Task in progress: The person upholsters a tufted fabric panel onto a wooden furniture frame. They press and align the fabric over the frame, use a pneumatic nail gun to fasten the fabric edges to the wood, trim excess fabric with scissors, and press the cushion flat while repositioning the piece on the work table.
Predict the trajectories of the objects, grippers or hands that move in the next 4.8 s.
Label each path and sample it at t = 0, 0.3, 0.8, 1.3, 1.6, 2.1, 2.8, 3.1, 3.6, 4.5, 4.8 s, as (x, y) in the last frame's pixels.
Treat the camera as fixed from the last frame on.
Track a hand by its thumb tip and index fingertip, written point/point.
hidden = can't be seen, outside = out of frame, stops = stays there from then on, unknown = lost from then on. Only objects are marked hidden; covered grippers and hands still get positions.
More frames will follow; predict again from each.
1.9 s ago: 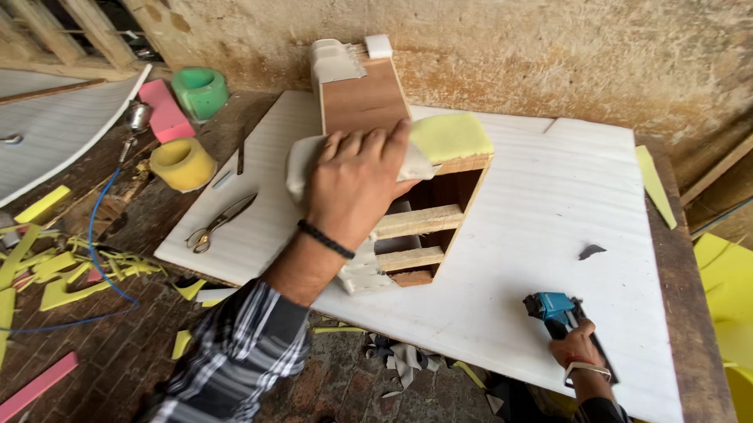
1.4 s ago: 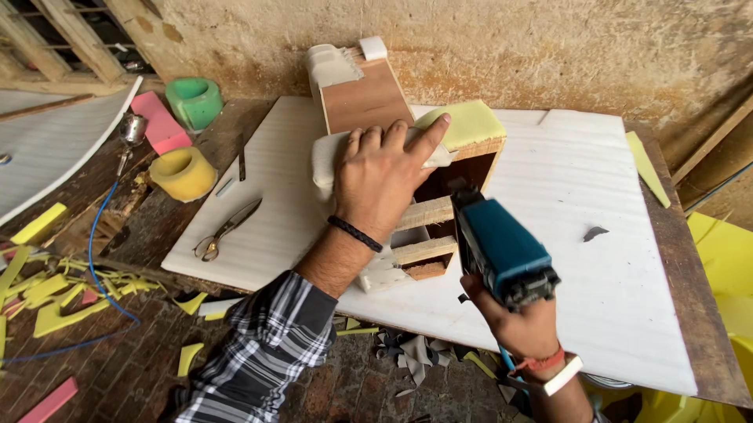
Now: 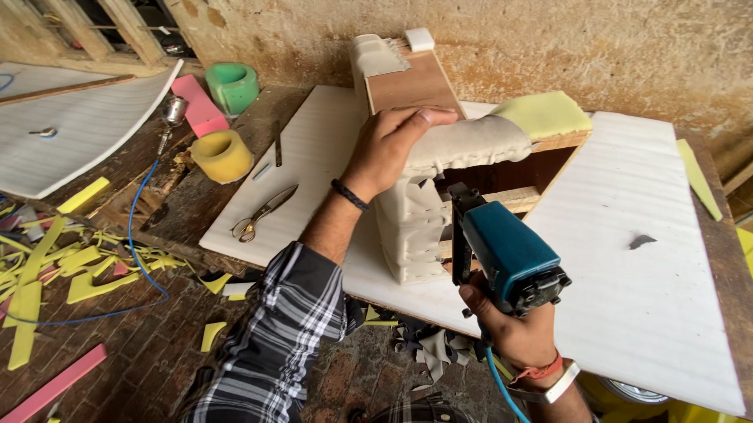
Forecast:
partly upholstered wooden furniture frame: (453, 159) (454, 157) (454, 160) (458, 165) (458, 163) (446, 156) (468, 173) stops
blue pneumatic nail gun: (506, 256) (478, 232) (497, 240) (515, 282) (524, 294) (528, 284) (549, 312) stops
large metal scissors: (262, 214) (262, 214) (262, 214) (262, 214) (262, 214) (262, 214) (262, 214) (262, 214) (257, 211) (272, 233) (330, 245)
left hand: (429, 113)/(453, 117) (428, 112)/(450, 116) (428, 115)/(450, 118) (407, 133)/(433, 127) (399, 136)/(423, 130) (370, 125)/(392, 121) (370, 213)/(352, 183) (329, 279)/(335, 274) (273, 251)/(267, 240) (313, 263)/(309, 264) (377, 278)/(371, 275)
right hand: (468, 291)/(477, 274) (448, 266)/(455, 252) (467, 268)/(475, 252) (485, 307)/(489, 318) (487, 323)/(492, 335) (511, 307)/(523, 289) (444, 305)/(443, 285) (386, 302)/(378, 288) (299, 265)/(297, 256) (306, 293)/(309, 275) (365, 320)/(371, 297)

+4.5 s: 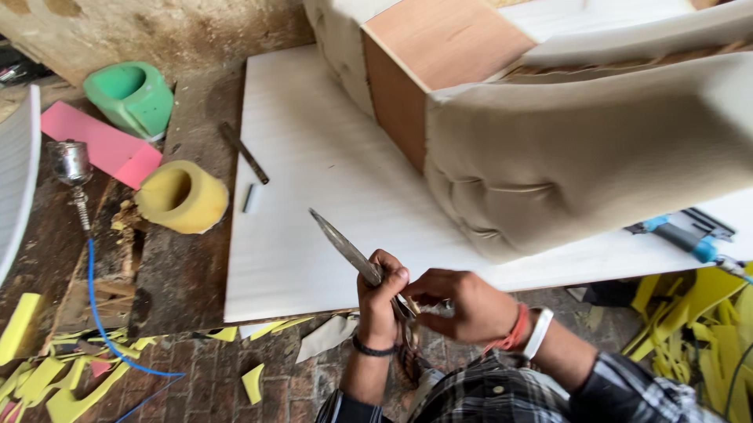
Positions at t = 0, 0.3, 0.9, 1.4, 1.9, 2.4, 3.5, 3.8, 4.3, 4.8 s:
partly upholstered wooden furniture frame: (529, 123) (529, 123) (529, 123) (529, 123) (529, 123) (529, 123) (529, 123) (529, 123) (524, 75) (515, 71)
large metal scissors: (367, 270) (537, 266) outside (745, 132) (712, 138) (723, 146) (717, 163) (695, 200) (656, 219) (638, 224)
left hand: (401, 275)/(394, 278) (536, 267)/(521, 266) (685, 168)/(668, 140) (640, 161)/(641, 127) (646, 167)/(644, 130) (630, 169)/(630, 135) (604, 171)/(599, 153) (565, 204)/(549, 187) (521, 139)/(477, 116) (512, 140)/(461, 120)
right hand: (428, 317)/(417, 294) (532, 319)/(521, 289) outside (732, 164)/outside (728, 170)/outside (716, 170)/(748, 139) (703, 188)/(737, 163) (657, 242)/(667, 235) (620, 264)/(622, 274) (599, 271)/(601, 283)

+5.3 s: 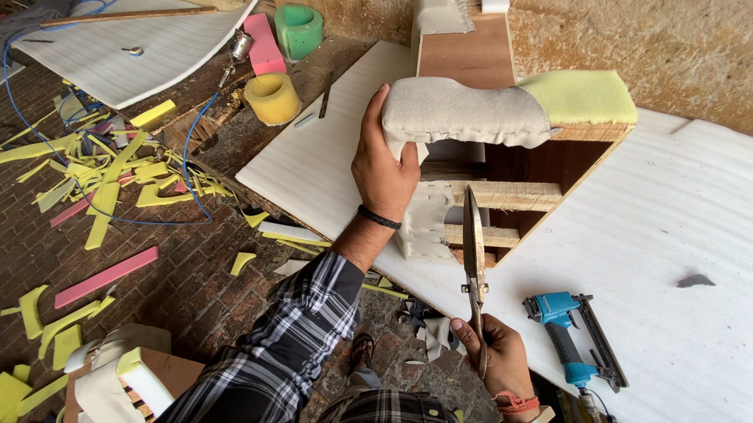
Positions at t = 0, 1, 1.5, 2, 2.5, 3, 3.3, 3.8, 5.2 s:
partly upholstered wooden furniture frame: (485, 132) (483, 136) (484, 127) (464, 173) (477, 159) (477, 131) (479, 128) (480, 130) (492, 170)
blue pneumatic nail gun: (571, 334) (571, 334) (571, 334) (571, 334) (571, 334) (554, 315) (520, 322) (447, 202) (573, 364)
large metal scissors: (474, 282) (517, 202) (514, 249) (527, 353) (611, 283) (597, 287) stops
left hand: (407, 140)/(380, 89) (415, 142)/(382, 95) (413, 139)/(391, 78) (397, 161)/(356, 130) (399, 159)/(359, 124) (407, 149)/(367, 113) (405, 169)/(371, 107) (342, 129)/(374, 97) (472, 307)/(482, 307)
right hand: (456, 323)/(460, 340) (547, 239)/(584, 241) (508, 297)/(528, 299) (501, 371)/(500, 384) (572, 284)/(582, 276) (540, 341)/(575, 330) (509, 332)/(509, 323) (435, 200)/(420, 182) (556, 384)/(571, 344)

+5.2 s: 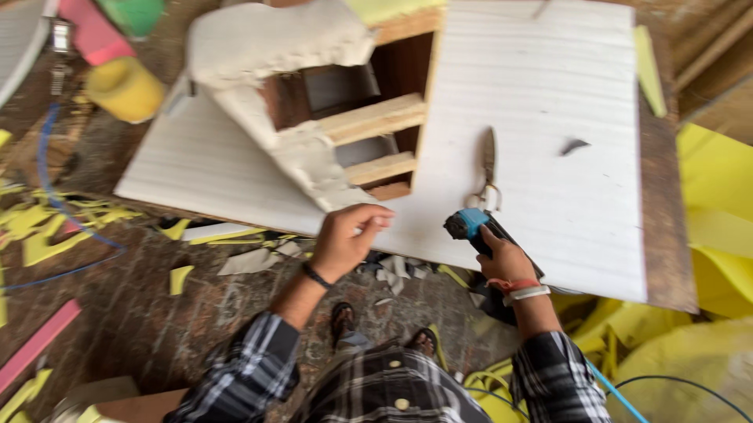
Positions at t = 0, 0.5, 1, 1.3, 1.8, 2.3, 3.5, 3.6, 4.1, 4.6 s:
partly upholstered wooden furniture frame: (324, 88) (324, 88) (308, 27) (304, 23) (276, 53) (306, 78) (228, 66) stops
blue pneumatic nail gun: (482, 235) (527, 228) (528, 234) stops
large metal scissors: (488, 176) (488, 176) (488, 176) (488, 176) (488, 176) (485, 174) (533, 214) (558, 226) (564, 110) (581, 80)
left hand: (381, 217)/(390, 213) (392, 183)/(402, 179) (350, 104)/(357, 83) (344, 36)/outside (275, 85)/(266, 36) (251, 71)/(259, 37) (311, 115)/(324, 94) (321, 106)/(337, 95) (325, 83)/(341, 82) (338, 75)/(349, 79)
right hand: (478, 257)/(481, 221) (512, 233)/(510, 217) outside outside (372, 80)/(357, 55) (475, 207)/(500, 189) (520, 276)/(515, 275) (543, 285)/(551, 275) (587, 183)/(605, 165) (610, 143)/(625, 121)

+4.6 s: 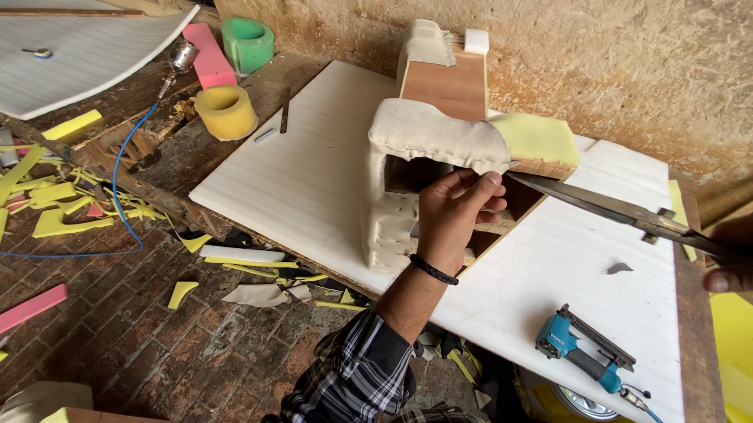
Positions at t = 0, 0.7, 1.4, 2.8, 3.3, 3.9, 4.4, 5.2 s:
large metal scissors: (649, 223) (609, 203) (573, 185) (539, 180) (552, 175) (536, 178) (523, 220) (528, 270)
left hand: (493, 178)/(495, 181) (497, 186)/(499, 188) (490, 193)/(492, 194) (411, 159)/(415, 158) (416, 160)/(419, 160) (417, 165)/(419, 167) (443, 228)/(443, 242) (487, 250)/(475, 253)
right hand: (675, 284)/(688, 269) (670, 260)/(687, 246) (625, 236)/(644, 223) (584, 237)/(608, 227) (603, 235)/(629, 218) (582, 234)/(604, 223) (546, 274)/(565, 264) (515, 272)/(514, 288)

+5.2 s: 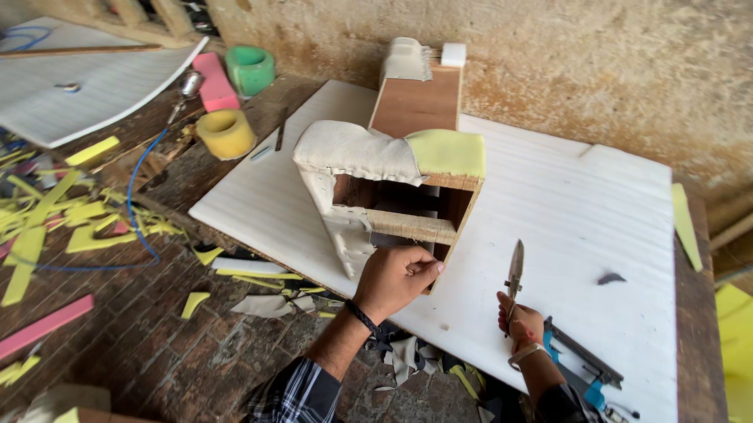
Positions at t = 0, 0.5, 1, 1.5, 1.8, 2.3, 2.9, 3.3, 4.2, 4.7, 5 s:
partly upholstered wooden furniture frame: (400, 165) (400, 165) (400, 165) (440, 160) (385, 152) (367, 170) (372, 157) (372, 130) (370, 137) stops
blue pneumatic nail gun: (576, 364) (576, 364) (576, 364) (576, 364) (576, 364) (576, 364) (569, 365) (533, 347) (389, 145) stops
large metal scissors: (513, 286) (513, 266) stops
left hand: (442, 266)/(433, 269) (413, 235)/(414, 227) (362, 156)/(347, 130) (515, 173)/(520, 127) (334, 163)/(293, 122) (318, 215)/(274, 173) (279, 162)/(278, 145) (288, 127)/(260, 98) (320, 188)/(317, 114) (312, 186)/(313, 114) (312, 184)/(313, 113)
right hand: (498, 287)/(498, 304) (482, 239)/(491, 231) (461, 148)/(440, 140) (579, 215)/(550, 187) (393, 244)/(401, 212) (336, 303)/(357, 256) (488, 335)/(508, 312) (512, 368)/(538, 327) (379, 181)/(375, 182) (372, 186)/(369, 188) (373, 190)/(370, 192)

